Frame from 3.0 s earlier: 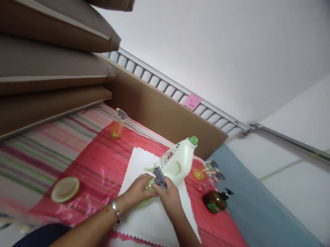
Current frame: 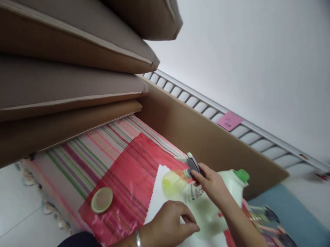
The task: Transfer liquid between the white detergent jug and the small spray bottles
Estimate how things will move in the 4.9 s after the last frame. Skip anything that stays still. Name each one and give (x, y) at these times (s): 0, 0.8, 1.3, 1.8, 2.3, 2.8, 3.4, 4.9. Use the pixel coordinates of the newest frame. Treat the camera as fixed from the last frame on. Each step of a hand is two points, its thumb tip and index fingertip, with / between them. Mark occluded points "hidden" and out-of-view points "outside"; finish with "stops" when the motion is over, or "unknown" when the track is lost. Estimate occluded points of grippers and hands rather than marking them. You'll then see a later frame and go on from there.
yellow spray bottle: (174, 183) outside outside outside outside outside outside (171, 221)
gray trigger spray head: (193, 165) (207, 232) outside outside outside outside outside (170, 197)
left hand: (199, 227)/(198, 223) outside/(219, 245) outside outside outside outside unknown
right hand: (192, 169)/(193, 172) outside outside outside outside outside unknown

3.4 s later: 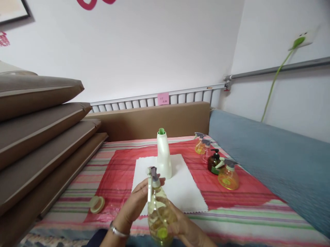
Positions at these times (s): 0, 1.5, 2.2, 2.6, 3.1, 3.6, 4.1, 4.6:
white detergent jug: (164, 155) (164, 155) (164, 155) (163, 157) (180, 180) (179, 183) (179, 178) (179, 172)
yellow spray bottle: (161, 218) (146, 183) (149, 184) (146, 187) stops
gray trigger spray head: (153, 175) (124, 173) (140, 174) (139, 176) (139, 176) (141, 177) stops
left hand: (151, 186)/(159, 179) (130, 174)/(130, 174) (149, 177)/(146, 171) (148, 181)/(145, 175) (147, 181)/(145, 176) (148, 182)/(146, 176) stops
right hand: (170, 235)/(156, 200) (145, 193)/(149, 178) (165, 175)/(165, 168) (161, 157)/(162, 161) (179, 168)/(187, 175) (176, 176)/(183, 181) (171, 173)/(180, 176) (170, 170)/(175, 169)

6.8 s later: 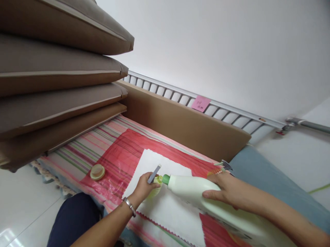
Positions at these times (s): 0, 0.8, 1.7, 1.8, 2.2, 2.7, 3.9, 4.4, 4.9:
white detergent jug: (214, 201) hidden (216, 200) (216, 200) (216, 200) (216, 199) (217, 199) (209, 220) (204, 189)

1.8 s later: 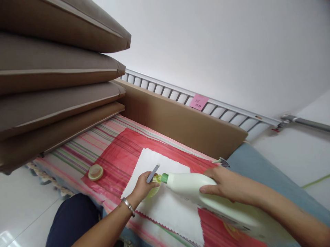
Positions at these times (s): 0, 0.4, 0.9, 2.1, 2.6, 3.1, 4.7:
white detergent jug: (214, 198) (214, 197) (214, 196) (215, 197) (208, 217) (202, 187) (196, 183)
gray trigger spray head: (153, 173) (153, 173) (153, 173) (153, 174) (148, 169) (148, 170) (153, 161)
right hand: (201, 188)/(209, 191) (201, 188)/(208, 191) (201, 187)/(208, 190) (202, 188)/(209, 190) (204, 198)/(211, 207) (212, 184)/(212, 192) (156, 165)/(156, 152)

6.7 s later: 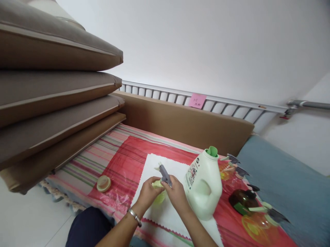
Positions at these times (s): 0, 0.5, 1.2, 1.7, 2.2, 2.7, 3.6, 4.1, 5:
right hand: (164, 181)/(164, 180) (164, 181)/(165, 181) (164, 184)/(161, 177) (162, 182)/(162, 179) (173, 178)/(170, 173) (165, 176)/(162, 175) (162, 177)/(163, 178) (162, 177)/(164, 177) (163, 182)/(164, 179)

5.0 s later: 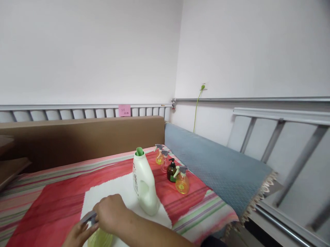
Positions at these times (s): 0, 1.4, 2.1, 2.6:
yellow spray bottle: (101, 239) (95, 246) (96, 246) (96, 243)
left hand: (99, 223)/(99, 218) (103, 224)/(104, 217) (101, 224)/(103, 215) (101, 231)/(101, 216)
right hand: (97, 225)/(98, 220) (99, 218)/(97, 221) (101, 216)/(98, 218) (95, 220)/(93, 214)

